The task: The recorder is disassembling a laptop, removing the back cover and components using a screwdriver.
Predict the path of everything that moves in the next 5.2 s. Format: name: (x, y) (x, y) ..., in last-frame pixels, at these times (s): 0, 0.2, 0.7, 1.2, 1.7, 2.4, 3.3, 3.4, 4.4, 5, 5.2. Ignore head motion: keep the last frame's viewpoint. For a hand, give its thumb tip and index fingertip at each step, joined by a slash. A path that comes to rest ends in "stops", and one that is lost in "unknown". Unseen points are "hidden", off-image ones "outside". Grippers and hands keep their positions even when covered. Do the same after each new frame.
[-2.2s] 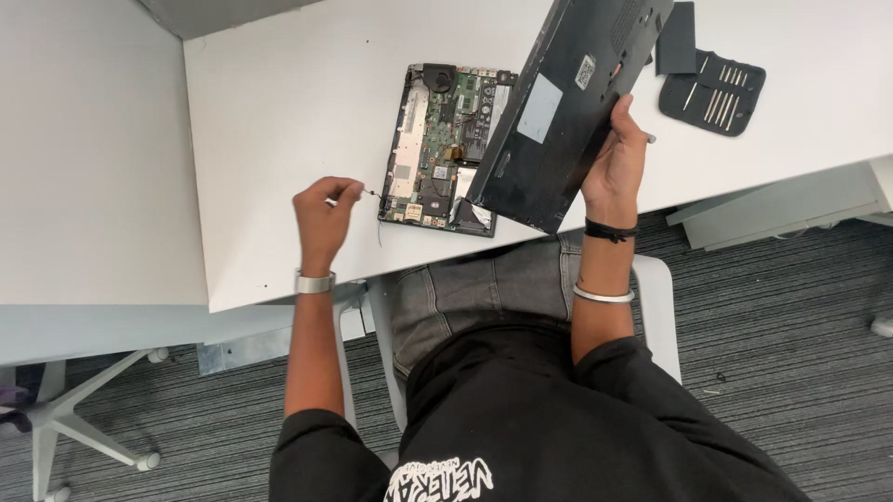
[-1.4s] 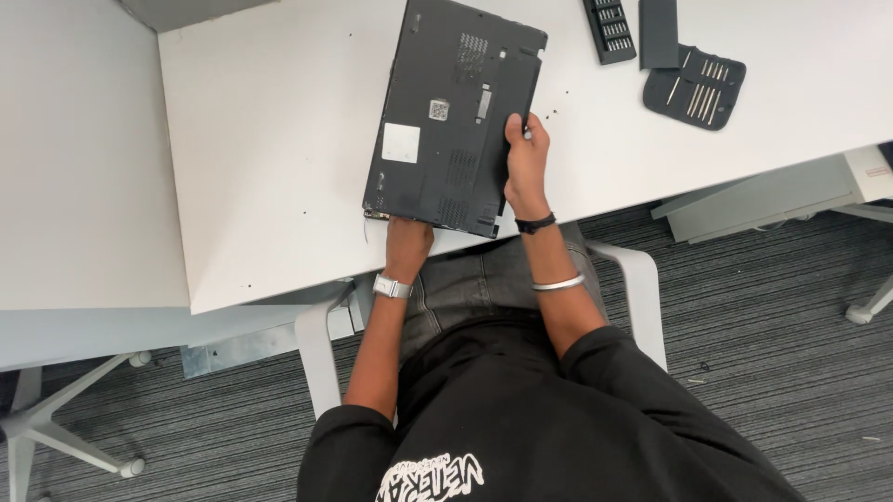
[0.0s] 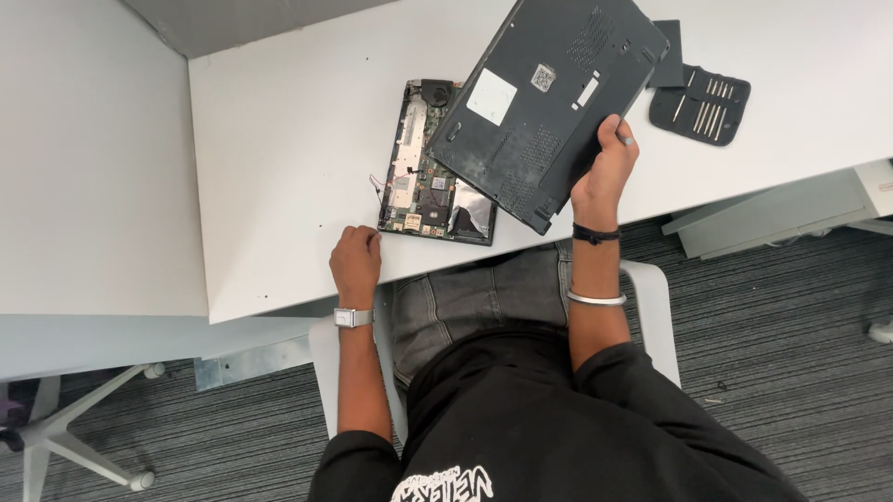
black laptop back cover: (547, 98) (554, 97) (553, 98) (466, 137) (448, 146) (482, 113) (494, 129) (485, 135) (468, 148) stops
silver precision screwdriver: (625, 138) (632, 138) (628, 138) (533, 145) (504, 141) (554, 126) (569, 141) (562, 144) (534, 145) (526, 149) (526, 147)
left hand: (377, 235)/(372, 236) (370, 229)/(365, 230) (384, 214)/(396, 204) (398, 213)/(394, 186) (386, 219)/(395, 190) (362, 235)/(355, 210) (403, 208)/(394, 176) (403, 209)/(400, 176) (405, 210)/(402, 161) (411, 202)/(419, 179) (401, 181)/(406, 160)
right hand: (615, 113)/(598, 110) (621, 114)/(603, 110) (620, 115)/(602, 115) (522, 126)/(515, 119) (494, 130)/(512, 115) (547, 112)/(555, 107) (560, 124)/(565, 119) (552, 126)/(557, 121) (525, 130)/(531, 121) (518, 133)/(527, 124) (517, 133)/(527, 125)

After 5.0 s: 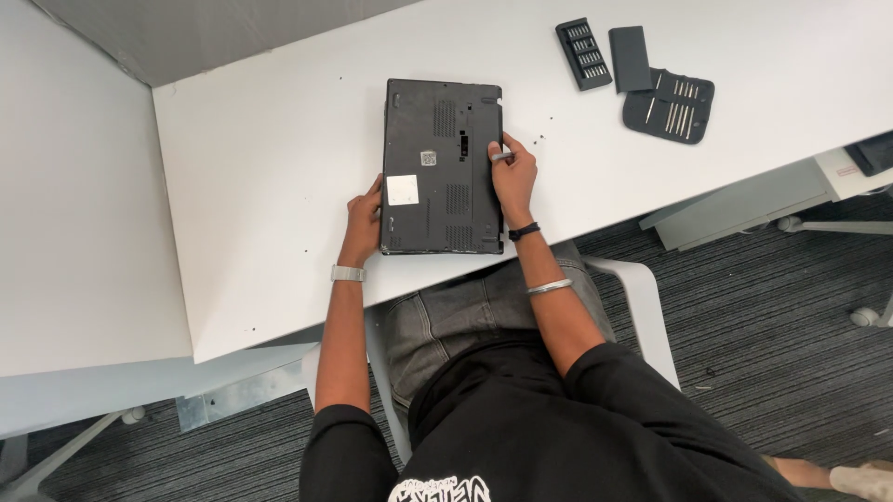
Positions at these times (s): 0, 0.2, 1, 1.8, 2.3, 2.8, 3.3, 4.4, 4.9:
black laptop back cover: (444, 166) (442, 164) (441, 168) (442, 168) (438, 164) (460, 107) (169, 82) (243, 204) (268, 183)
opened laptop with exposed motherboard: hidden hidden hidden hidden hidden hidden (432, 177) (411, 206) (426, 196)
silver precision screwdriver: (501, 156) (501, 155) (505, 155) (508, 149) (510, 150) (627, 100) (461, 210) (450, 178) (498, 245)
left hand: (393, 215)/(399, 192) (381, 196)/(384, 174) (388, 192)/(383, 182) (394, 192)/(384, 182) (388, 189)/(380, 182) (355, 116)/(352, 86) (96, 84)/(100, 94) (191, 233)/(187, 228) (224, 217)/(210, 206)
right hand: (492, 142)/(501, 132) (491, 141)/(501, 133) (479, 145)/(499, 133) (485, 138)/(495, 137) (488, 136)/(495, 137) (625, 77)/(604, 48) (434, 211)/(463, 177) (441, 228)/(417, 164) (468, 254)/(489, 218)

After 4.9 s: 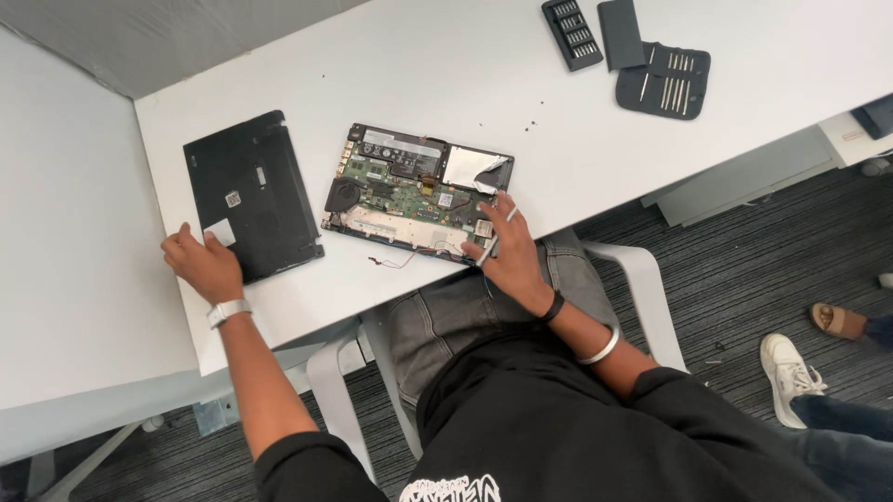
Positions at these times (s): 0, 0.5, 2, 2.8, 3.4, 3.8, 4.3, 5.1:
silver precision screwdriver: (495, 237) (496, 208) (497, 229) (484, 196) (476, 195) (492, 224) (480, 224) (462, 215)
left hand: (211, 237)/(195, 228) (337, 213)/(318, 197) (420, 237)/(413, 216) (422, 223)/(419, 216) (453, 255)/(449, 247) (452, 258)/(438, 249) (435, 243)/(427, 243) (433, 230)/(418, 191)
right hand: (466, 249)/(483, 210) (479, 213)/(493, 169) (470, 224)/(469, 205) (456, 188)/(457, 188) (452, 195)/(441, 181) (479, 237)/(469, 220) (469, 228)/(464, 226) (444, 216)/(447, 210)

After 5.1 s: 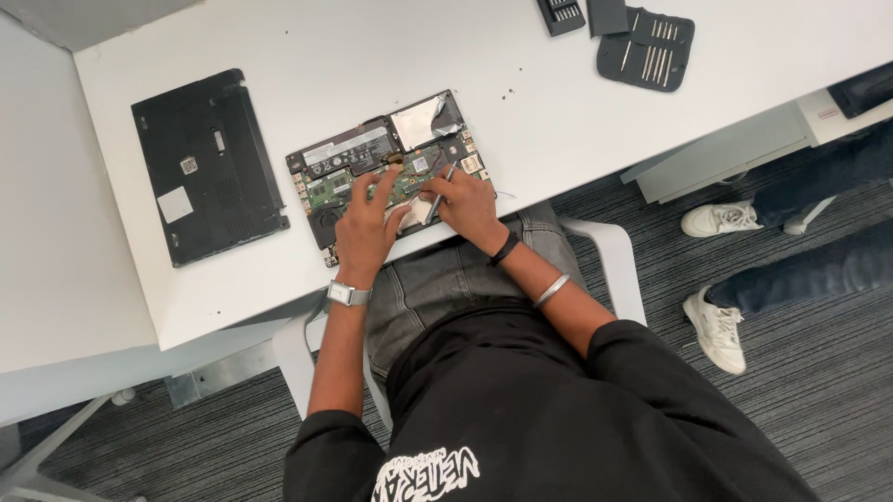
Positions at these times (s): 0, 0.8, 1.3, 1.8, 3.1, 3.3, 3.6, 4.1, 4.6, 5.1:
silver precision screwdriver: (440, 194) (486, 186) (445, 187) (440, 187) (441, 192) (441, 191) (443, 190) (447, 186) (504, 192) (504, 194)
left hand: (409, 208)/(393, 167) (372, 160)/(368, 158) (376, 181)/(363, 184) (374, 187)/(362, 190) (361, 196)/(362, 187) (360, 195)/(361, 187) (372, 189)/(363, 181) (416, 199)/(413, 187) (411, 198)/(410, 190) (410, 197)/(408, 192)
right hand: (421, 194)/(424, 189) (461, 190)/(466, 175) (448, 188)/(427, 180) (434, 185)/(425, 177) (440, 192)/(420, 182) (441, 192)/(421, 182) (443, 192)/(423, 182) (438, 191)/(424, 179) (486, 206)/(485, 181) (508, 196)/(488, 183)

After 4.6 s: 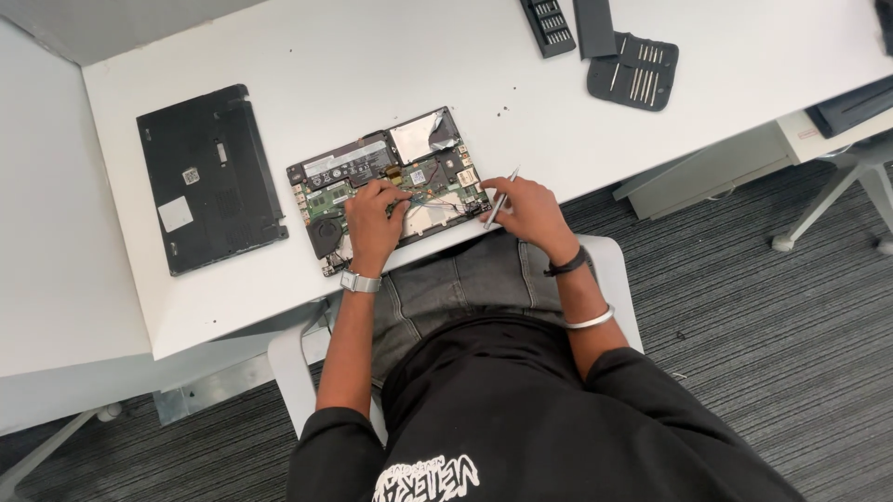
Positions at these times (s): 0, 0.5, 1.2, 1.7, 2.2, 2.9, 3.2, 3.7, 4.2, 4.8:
silver precision screwdriver: (500, 199) (500, 203) (504, 201) (499, 203) (503, 205) (502, 202) (522, 179) (481, 183) (283, 117) (242, 119)
left hand: (409, 205)/(408, 197) (408, 204)/(406, 199) (409, 206)/(407, 201) (482, 215)/(476, 209) (474, 213)/(479, 205) (451, 226)/(451, 207) (319, 223)/(310, 213) (240, 233)/(218, 226) (194, 261)/(156, 271) (205, 268)/(167, 277)
right hand: (482, 214)/(481, 189) (503, 204)/(484, 191) (499, 210)/(489, 199) (494, 209)/(487, 198) (509, 209)/(488, 196) (496, 210)/(487, 196) (510, 194)/(506, 184) (475, 167)/(447, 179) (260, 126)/(256, 109) (231, 127)/(219, 100)

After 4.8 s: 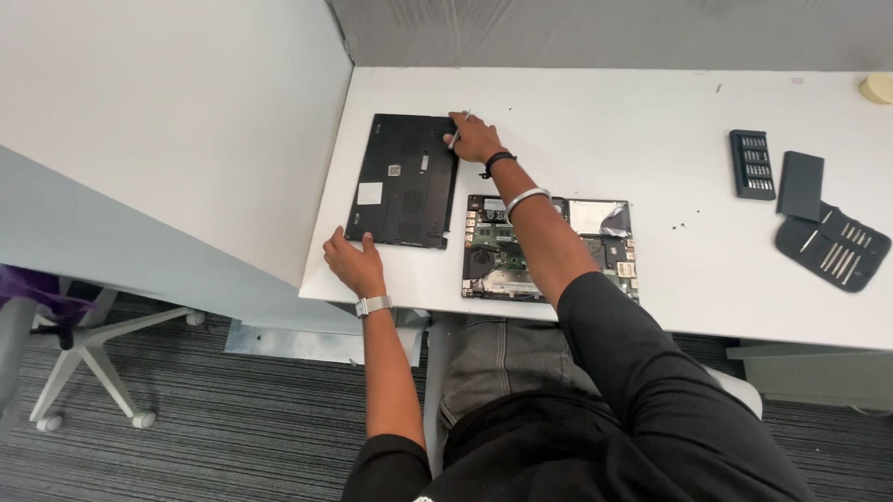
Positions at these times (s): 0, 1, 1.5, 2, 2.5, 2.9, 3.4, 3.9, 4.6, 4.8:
black laptop back cover: (403, 180) (435, 171) (574, 180) (581, 227) (578, 232) (463, 186) (417, 182) (406, 185) (402, 192) (404, 193)
silver precision screwdriver: (458, 134) (554, 153) (700, 229) (687, 278) (688, 284) (733, 267) (747, 302) (741, 304) (740, 312) (738, 311)
left hand: (369, 237)/(339, 230) (337, 221)/(331, 195) (471, 163)/(463, 131) (490, 191)/(476, 172) (490, 198)/(473, 178) (376, 222)/(387, 214) (350, 238)/(365, 227) (342, 241)/(357, 229) stops
right hand: (446, 136)/(449, 112) (536, 147)/(537, 139) (682, 217)/(683, 207) (673, 262)/(677, 265) (671, 268)/(674, 272) (727, 241)/(712, 234) (780, 298)/(741, 282) (773, 294)/(739, 290) (784, 298)/(742, 310) (783, 299)/(741, 308)

